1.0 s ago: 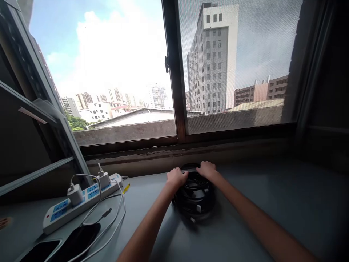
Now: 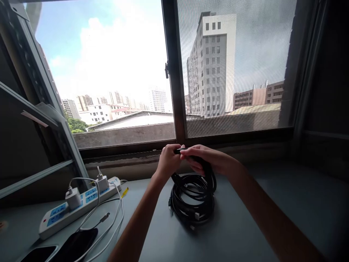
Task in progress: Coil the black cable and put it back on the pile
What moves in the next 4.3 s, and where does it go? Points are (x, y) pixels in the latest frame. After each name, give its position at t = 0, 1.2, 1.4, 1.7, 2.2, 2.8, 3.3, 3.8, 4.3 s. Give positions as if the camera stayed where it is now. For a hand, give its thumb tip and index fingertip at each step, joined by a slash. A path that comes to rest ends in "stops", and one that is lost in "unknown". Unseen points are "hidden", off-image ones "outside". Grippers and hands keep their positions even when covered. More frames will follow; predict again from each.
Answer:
black HDMI cable: (195, 169) (191, 155) (190, 150) (178, 155) (178, 141) (192, 142) (196, 148) (201, 150) (202, 150)
left hand: (183, 148)/(181, 156) (171, 137)/(173, 145) (175, 130)/(186, 143) (175, 132)/(181, 144) (160, 133)/(159, 145) (141, 130)/(145, 137) (162, 143)/(157, 146) (161, 139)/(162, 150) (173, 138)/(176, 157)
right hand: (183, 149)/(182, 158) (184, 139)/(183, 144) (184, 133)/(180, 147) (181, 138)/(176, 149) (222, 109)/(206, 114) (281, 91)/(255, 91) (288, 91)/(261, 90) (307, 86)/(267, 90) (266, 95)/(237, 101)

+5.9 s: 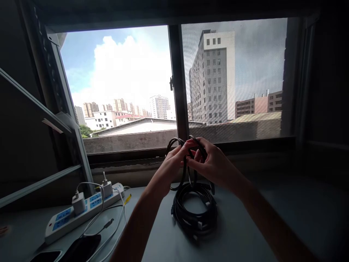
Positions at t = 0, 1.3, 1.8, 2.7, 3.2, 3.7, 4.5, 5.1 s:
black HDMI cable: (190, 163) (194, 186) (179, 175) (183, 175) (181, 176) (196, 195) (193, 174) (197, 164)
left hand: (189, 143)/(198, 143) (197, 175)/(201, 173) (207, 157)/(205, 166) (207, 157)/(200, 170) (207, 157)/(198, 174) (200, 165)/(197, 187) (196, 148)/(203, 156) (183, 144)/(179, 132)
right hand: (187, 160)/(187, 148) (191, 169)/(190, 170) (189, 159)/(184, 156) (190, 160)/(182, 150) (189, 159)/(180, 152) (190, 172)/(186, 173) (194, 147)/(189, 145) (197, 149)/(191, 140)

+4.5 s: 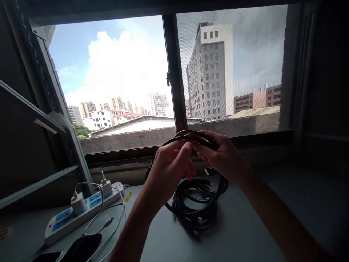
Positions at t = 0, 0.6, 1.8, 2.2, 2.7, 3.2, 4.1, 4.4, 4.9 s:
black HDMI cable: (191, 172) (194, 161) (195, 166) (197, 168) (210, 169) (224, 176) (198, 175) (202, 176) (202, 176)
left hand: (193, 144)/(201, 153) (180, 141)/(175, 128) (181, 141)/(181, 138) (184, 143)/(182, 142) (190, 149)/(190, 151) (207, 167)/(205, 168) (183, 154)/(185, 154) (186, 154)/(185, 155) (187, 155)/(180, 161)
right hand: (192, 144)/(186, 142) (194, 146)/(188, 137) (198, 143)/(192, 149) (195, 144)/(191, 150) (201, 143)/(199, 150) (210, 154)/(200, 147) (202, 146)/(195, 135) (204, 146)/(198, 134) (203, 146)/(198, 135)

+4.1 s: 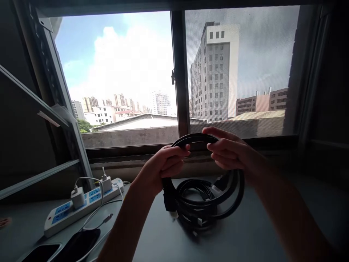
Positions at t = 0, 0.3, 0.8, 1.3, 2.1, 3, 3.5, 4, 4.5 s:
black HDMI cable: (203, 176) (207, 177) (207, 177) (213, 179) (211, 179) (213, 181) (219, 183) (243, 189) (236, 185)
left hand: (188, 153)/(190, 154) (190, 154)/(190, 154) (192, 155)/(185, 161) (196, 157)/(193, 158) (194, 156)/(191, 163) (197, 157)/(196, 165) (200, 160)/(200, 166) (218, 174)/(220, 178) (212, 168)/(212, 173)
right hand: (208, 146)/(201, 135) (210, 147)/(204, 134) (209, 146)/(204, 135) (208, 143)/(206, 137) (209, 145)/(207, 138) (209, 145)/(209, 138) (213, 145)/(211, 139) (228, 151)/(224, 143) (222, 148)/(220, 142)

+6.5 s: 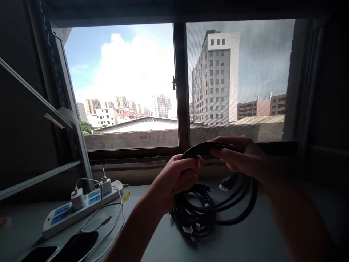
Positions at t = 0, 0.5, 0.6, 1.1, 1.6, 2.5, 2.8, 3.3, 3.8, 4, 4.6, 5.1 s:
black HDMI cable: (216, 185) (218, 189) (219, 188) (221, 190) (232, 194) (239, 198) (236, 200) (238, 200) (248, 211) (264, 211) (198, 178) (207, 183)
left hand: (203, 165)/(201, 171) (205, 169)/(205, 178) (205, 169)/(205, 178) (206, 170)/(205, 181) (216, 177)/(216, 183) (219, 185)/(217, 192) stops
right hand: (209, 151)/(204, 151) (212, 155)/(205, 152) (212, 154)/(205, 152) (211, 154)/(204, 153) (219, 156)/(211, 154) (223, 159)/(214, 153) (221, 159)/(213, 155) (222, 158)/(215, 156) (236, 184)/(220, 177) (229, 174)/(216, 168) (199, 150)/(194, 151) (206, 150)/(201, 154)

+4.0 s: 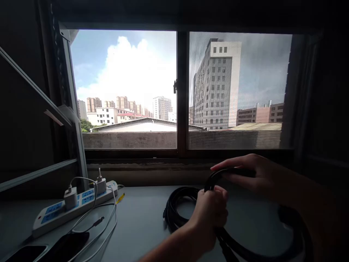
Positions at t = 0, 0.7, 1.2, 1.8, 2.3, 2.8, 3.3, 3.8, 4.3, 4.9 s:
black HDMI cable: (256, 218) (192, 181) (201, 187) (205, 189) (204, 189) (197, 185) (192, 184) (195, 187) (214, 197) (199, 195)
left hand: (226, 205)/(226, 203) (183, 161)/(180, 158) (187, 165)/(181, 169) (186, 169)/(188, 168) (187, 167)/(184, 167) (186, 163)/(180, 162) (184, 164)/(177, 164) (188, 165)/(184, 165) (210, 179)/(206, 184) (194, 172)/(193, 175)
right hand: (224, 180)/(212, 173) (195, 154)/(191, 155) (202, 154)/(197, 158) (205, 158)/(198, 159) (205, 157)/(198, 159) (204, 152)/(199, 155) (201, 158)/(201, 153) (202, 160)/(204, 160) (208, 160)/(212, 168) (201, 157)/(204, 163)

